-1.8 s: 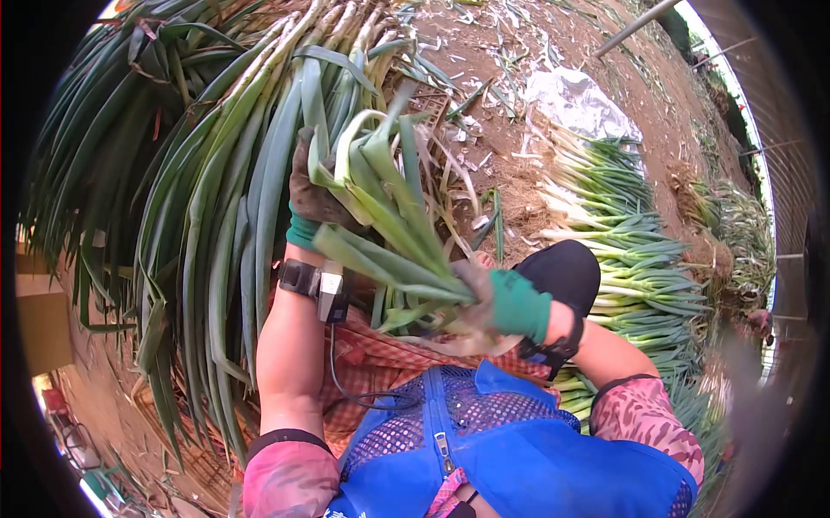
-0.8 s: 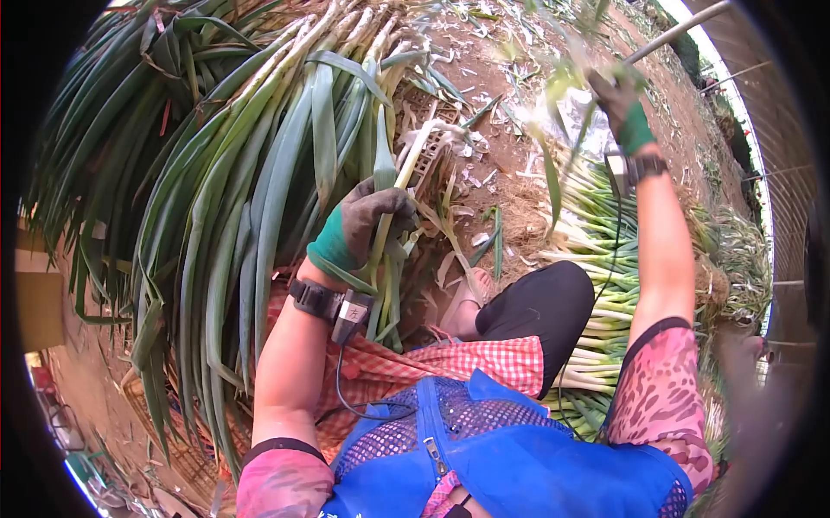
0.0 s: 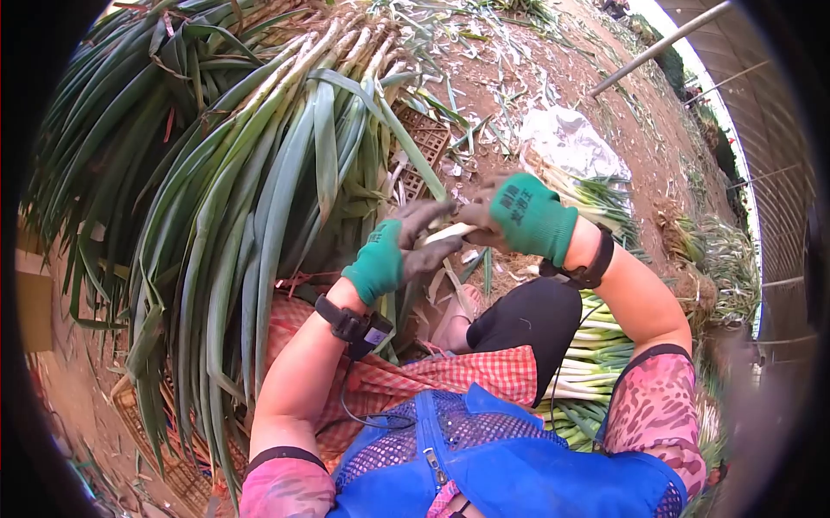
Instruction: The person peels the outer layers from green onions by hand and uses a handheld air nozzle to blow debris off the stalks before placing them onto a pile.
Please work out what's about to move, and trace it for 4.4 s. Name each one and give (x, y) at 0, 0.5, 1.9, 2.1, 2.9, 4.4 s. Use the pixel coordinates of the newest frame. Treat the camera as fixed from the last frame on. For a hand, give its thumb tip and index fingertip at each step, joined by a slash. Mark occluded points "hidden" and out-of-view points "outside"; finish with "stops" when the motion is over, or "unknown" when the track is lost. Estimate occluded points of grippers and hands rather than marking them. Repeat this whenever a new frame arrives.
green onion: (418, 242) (431, 204) (418, 207) (449, 232) (618, 199) hidden
left hand: (449, 242)/(447, 217) (422, 205)/(441, 223) (419, 211)/(426, 218) (445, 237)/(450, 233) (400, 273)/(374, 268) (426, 210)/(427, 214)
right hand: (477, 224)/(483, 212) (524, 118)/(533, 109) (516, 158)/(518, 126) (489, 222)/(479, 205) (634, 186)/(631, 192) (544, 173)/(545, 168)

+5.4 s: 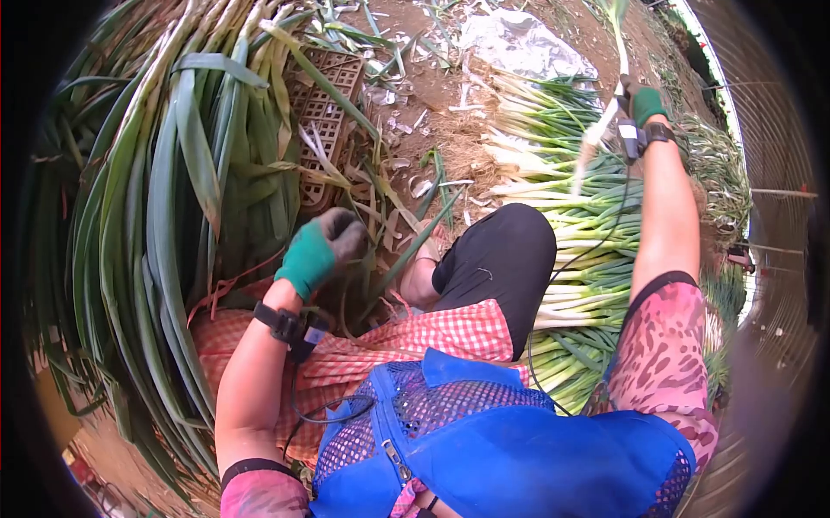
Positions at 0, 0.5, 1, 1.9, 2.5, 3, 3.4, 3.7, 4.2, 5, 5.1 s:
metal air nozzle with hose: hidden hidden hidden (388, 177) (297, 273) (265, 214) (271, 214) (298, 220) (329, 229) (335, 291) (332, 272)
green onion: hidden hidden hidden hidden hidden hidden (113, 221) (100, 253) (108, 315) (277, 257) (278, 257)
left hand: (357, 229)/(353, 221) (352, 273)/(341, 269) (367, 313)/(365, 320) (427, 363)/(401, 339) (400, 454)/(379, 421) (187, 366)/(145, 332) (131, 225)/(103, 218) (113, 255)/(92, 236) (122, 319)/(132, 299) (278, 239)/(278, 251) (278, 240)/(279, 251)
right hand: (612, 82)/(615, 85) (484, 152)/(483, 149) (527, 195)/(518, 189) (393, 183)/(371, 164) (302, 285)/(285, 275) (271, 265)/(301, 201) (271, 252)/(299, 191) (291, 231)/(278, 229) (335, 250)/(319, 249) (371, 343)/(368, 299) (365, 330)/(366, 289)

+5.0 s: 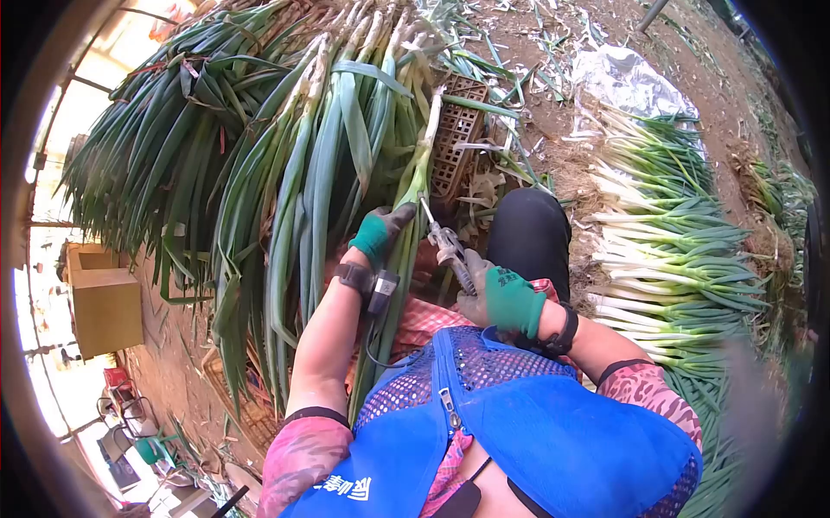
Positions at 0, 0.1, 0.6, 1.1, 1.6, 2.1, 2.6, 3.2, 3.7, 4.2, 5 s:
metal air nozzle with hose: (447, 246) (448, 233) (420, 187) (397, 166) (395, 177) (385, 166) (397, 166) (382, 193) (430, 175) (460, 185) (458, 179)
green onion: (407, 220) (407, 220) (410, 227) (410, 231) (417, 182) (412, 158) (419, 219) (414, 222) (417, 228) (416, 219) (423, 250)
left hand: (412, 205)/(407, 218) (411, 205)/(409, 219) (408, 205)/(401, 209) (406, 176)/(413, 176) (408, 191)/(415, 193) (398, 169)/(404, 175) (413, 185)/(421, 187) (397, 214)/(401, 202) (433, 204)/(415, 205) (428, 214)/(421, 214) (429, 252)/(427, 255)
right hand: (465, 291)/(471, 260) (463, 282)/(471, 253) (427, 223)/(443, 196) (429, 209)/(433, 181) (473, 323)/(477, 323) (471, 305)/(477, 307) (472, 306)/(479, 306) (406, 232)/(419, 215) (430, 201)/(436, 186) (446, 205)/(468, 197) (449, 205)/(470, 197)

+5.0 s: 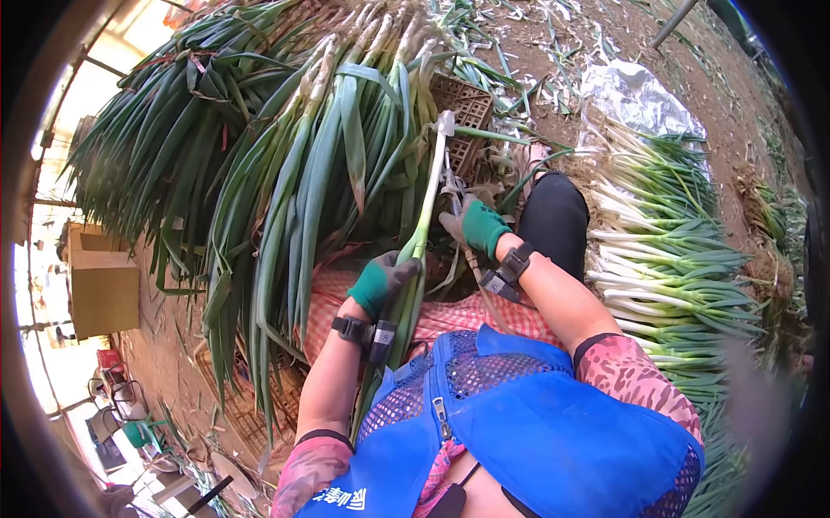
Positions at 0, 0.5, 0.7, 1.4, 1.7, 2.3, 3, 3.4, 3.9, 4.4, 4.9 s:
metal air nozzle with hose: (454, 190) (445, 174) (445, 178) (453, 184) (451, 190) (456, 193) (453, 215) (449, 180) (451, 143) (463, 172) (453, 177)
green onion: hidden hidden hidden hidden (294, 172) (410, 209) (423, 222) (421, 208) (427, 212) (433, 248) (418, 247)
left hand: (419, 262)/(417, 264) (418, 263)/(416, 266) (409, 256)/(398, 253) (351, 178)/(342, 177) (299, 171)/(287, 165) (411, 208)/(399, 213) (399, 193)/(399, 210) (395, 213)/(382, 219) (423, 225)/(413, 225) (421, 245)/(417, 258) (368, 160)/(340, 142)
right hand: (443, 216)/(466, 208) (437, 194)/(456, 185) (437, 202)/(460, 189) (440, 202)/(466, 195) (439, 206)/(464, 200) (450, 231)/(464, 223) (453, 243)/(471, 229) (442, 211)/(455, 202) (448, 177)/(442, 174) (458, 207)/(463, 204) (445, 209)/(459, 201)

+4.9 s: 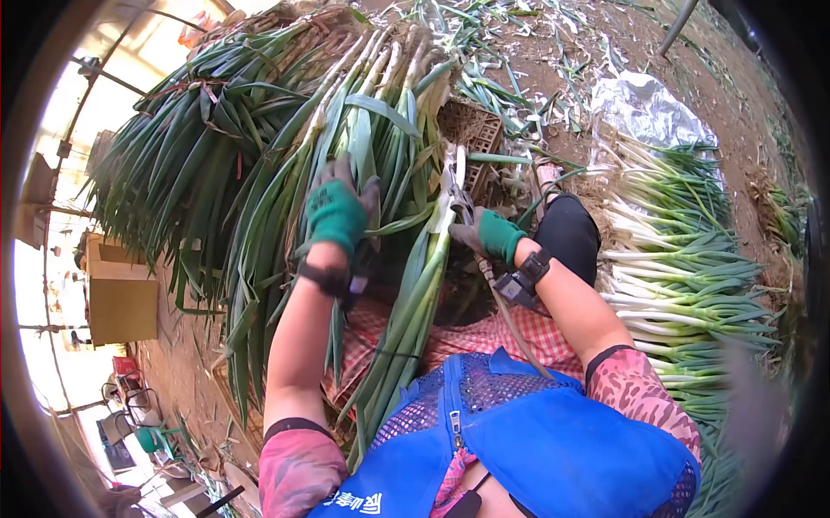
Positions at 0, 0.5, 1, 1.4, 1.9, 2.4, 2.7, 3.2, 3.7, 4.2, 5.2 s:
metal air nozzle with hose: (462, 205) (467, 189) (480, 207) (480, 207) (480, 207) (480, 207) (480, 207) (480, 207) (485, 210) (518, 136) (451, 239)
green onion: (431, 275) (431, 275) (431, 275) (431, 275) (431, 275) (431, 275) (431, 275) (431, 275) (431, 275) (440, 300) (435, 305)
single green onion leaf: hidden hidden hidden hidden (351, 321) (424, 324) (404, 323) (454, 316) (487, 291) (487, 291) hidden
green onion: hidden hidden hidden hidden hidden hidden hidden hidden (324, 205) (352, 215) (346, 203)
left hand: (377, 192)/(349, 174) (344, 193)/(319, 170) (326, 253)/(294, 228) (312, 240)/(301, 224) (319, 310)/(295, 282) (380, 323)/(371, 284) (344, 338)/(339, 330) (372, 219)/(339, 187) (335, 212)/(323, 203) (477, 222)/(487, 214) (372, 195)/(330, 186)
right hand: (454, 238)/(469, 228) (445, 208)/(469, 180) (356, 222)/(346, 202) (340, 223)/(335, 208) (359, 280)/(353, 275) (420, 317)/(415, 300) (431, 272)/(429, 256) (469, 277)/(472, 237) (476, 280)/(475, 279) (512, 274)/(504, 271) (448, 271)/(460, 235)

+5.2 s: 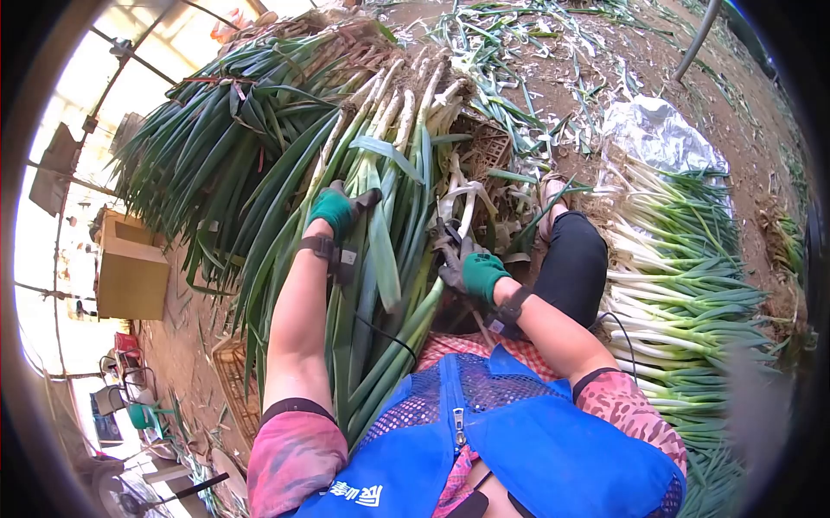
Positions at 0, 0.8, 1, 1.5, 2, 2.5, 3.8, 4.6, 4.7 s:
metal air nozzle with hose: (449, 243) (479, 247) (488, 246) (481, 282) (476, 281) (479, 222) (484, 186) (487, 239) (488, 232)
green onion: (353, 201) (432, 235) (440, 241) (446, 251) (447, 253) (449, 245) (445, 251) stops
left hand: (377, 196)/(341, 186) (444, 245)/(426, 231) (450, 251)/(436, 241) (445, 238)/(429, 241) (437, 234)/(429, 239) (441, 235)/(429, 243) (434, 237)/(424, 239) (411, 216)/(387, 202) (413, 227)/(390, 213)
right hand: (443, 273)/(458, 241) (477, 274)/(484, 263) (481, 271)/(485, 269) (488, 323)/(495, 307) (485, 327)/(492, 305) (479, 252)/(491, 246) (478, 217)/(488, 214) (484, 267)/(495, 262) (484, 264)/(494, 259)

